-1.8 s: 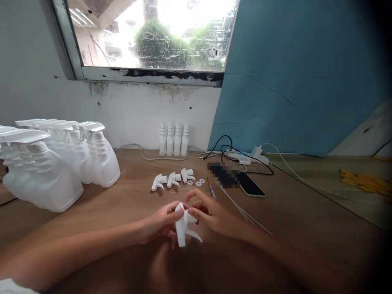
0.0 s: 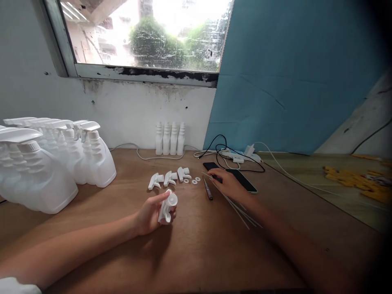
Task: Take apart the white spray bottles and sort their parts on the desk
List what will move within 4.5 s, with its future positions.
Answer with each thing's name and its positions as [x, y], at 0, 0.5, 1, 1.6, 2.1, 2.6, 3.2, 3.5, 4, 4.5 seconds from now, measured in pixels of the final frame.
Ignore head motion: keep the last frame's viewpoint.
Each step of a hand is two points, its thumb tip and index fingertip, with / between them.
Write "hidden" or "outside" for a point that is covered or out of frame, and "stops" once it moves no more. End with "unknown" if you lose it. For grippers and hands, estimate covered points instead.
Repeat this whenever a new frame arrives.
white trigger spray head: [167, 207] [163, 211] [166, 217] [168, 215] [167, 217] [167, 217] [163, 211] stops
small screwdriver: [208, 189] [211, 189] [203, 221] [196, 235] [202, 216] [203, 222] [196, 228] [191, 228] [185, 222] [186, 219]
left hand: [170, 193]/[174, 199] [171, 196]/[170, 204] [176, 202]/[172, 207] [177, 199]/[172, 208] [178, 201]/[172, 207] [177, 200]/[172, 207] [172, 197]/[170, 203] stops
right hand: [213, 180]/[206, 175] [208, 191]/[210, 187] [198, 225]/[195, 224] [186, 233]/[196, 237] [195, 220]/[198, 222] [197, 227]/[202, 225] [190, 235]/[187, 228] [187, 232]/[187, 234] [186, 232]/[188, 236] [188, 226]/[189, 230]

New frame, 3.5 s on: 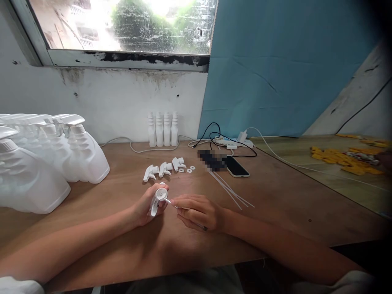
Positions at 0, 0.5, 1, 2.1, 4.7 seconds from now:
white trigger spray head: [159, 199] [158, 197] [159, 198] [166, 193] hidden
small screwdriver: [185, 213] [180, 208] [180, 206] [194, 190] [197, 188]
small white ring gasket: hidden [161, 191] [162, 193] [180, 176] [180, 176]
left hand: [165, 185]/[164, 192] [163, 183]/[163, 192] [165, 184]/[165, 192] [168, 193]/[169, 188] unknown
right hand: [181, 218]/[181, 219] [181, 217]/[183, 221] [182, 212]/[183, 216] [203, 191]/[193, 191] [173, 174]/[162, 164]

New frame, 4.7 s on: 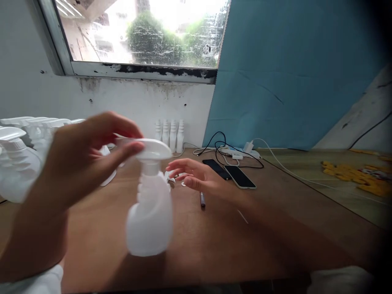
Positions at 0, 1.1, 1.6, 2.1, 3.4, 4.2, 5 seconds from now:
white trigger spray head: hidden [217, 116] [215, 115] hidden [364, 52] [184, 219] [173, 217]
white plastic bottle: hidden [202, 181] [191, 179] [158, 161] [152, 136] stops
thin white dip tube: hidden hidden hidden [229, 118] [266, 131] [243, 236] hidden
right hand: [182, 182]/[171, 171] [221, 122]/[208, 126] [218, 125]/[209, 127] [284, 104]/[303, 88] [330, 80]/[315, 80] [184, 203]/[191, 218] [205, 186]/[197, 180]

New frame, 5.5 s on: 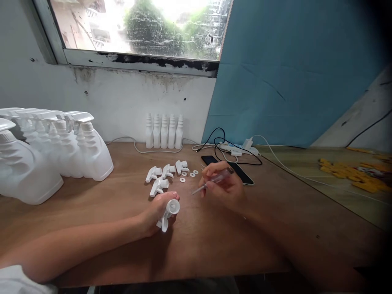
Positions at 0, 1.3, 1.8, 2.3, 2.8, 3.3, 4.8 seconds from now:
white trigger spray head: [170, 213] [171, 213] [169, 213] [166, 205] [165, 204] [166, 205] [139, 184]
small screwdriver: [213, 180] [209, 208] [203, 193] [198, 228] [190, 223] [193, 224] hidden
small white ring gasket: hidden hidden hidden [169, 198] [168, 196] [169, 198] [176, 175]
left hand: [178, 194]/[175, 204] [179, 194]/[175, 203] [178, 194]/[174, 204] [174, 189]/[171, 199] [172, 189]/[171, 200] [173, 189]/[173, 200] [144, 175]/[143, 173]
right hand: [206, 184]/[210, 181] [203, 213]/[204, 213] [201, 199]/[201, 196] [191, 228]/[196, 233] [188, 229]/[202, 238] [191, 229]/[203, 237] [189, 191]/[194, 188]

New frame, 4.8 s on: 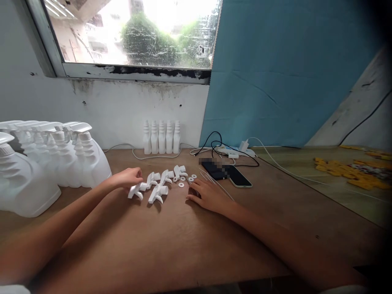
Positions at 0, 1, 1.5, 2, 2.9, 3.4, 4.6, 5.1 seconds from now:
white trigger spray head: [5, 140] [5, 140] [56, 138] [114, 134] [198, 114] [191, 113] hidden hidden
white plastic bottle: [28, 187] [28, 187] [80, 191] [124, 195] [182, 175] [177, 169] [134, 131] [137, 138]
right hand: [188, 195]/[193, 192] [187, 193]/[190, 191] [187, 192]/[190, 191] [179, 177]/[174, 172] [194, 127]/[193, 126] [197, 126]/[187, 125] unknown

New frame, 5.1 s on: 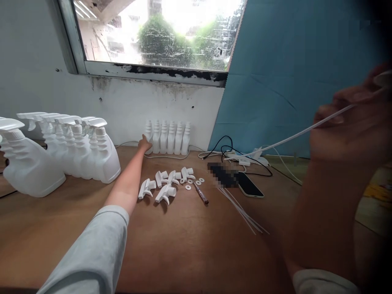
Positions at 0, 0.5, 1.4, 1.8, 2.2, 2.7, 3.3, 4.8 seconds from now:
white trigger spray head: hidden [364, 76] [185, 220] [178, 217] [174, 215] stops
small screwdriver: [202, 194] [202, 194] [202, 194] [202, 194] [202, 194] [209, 187] [205, 186] [211, 183]
thin white dip tube: hidden [300, 129] [240, 225] [243, 214] hidden hidden hidden hidden
left hand: [152, 142]/[148, 140] [153, 143]/[149, 141] [193, 214]/[190, 216] [184, 206]/[184, 212] [181, 199]/[179, 211] stops

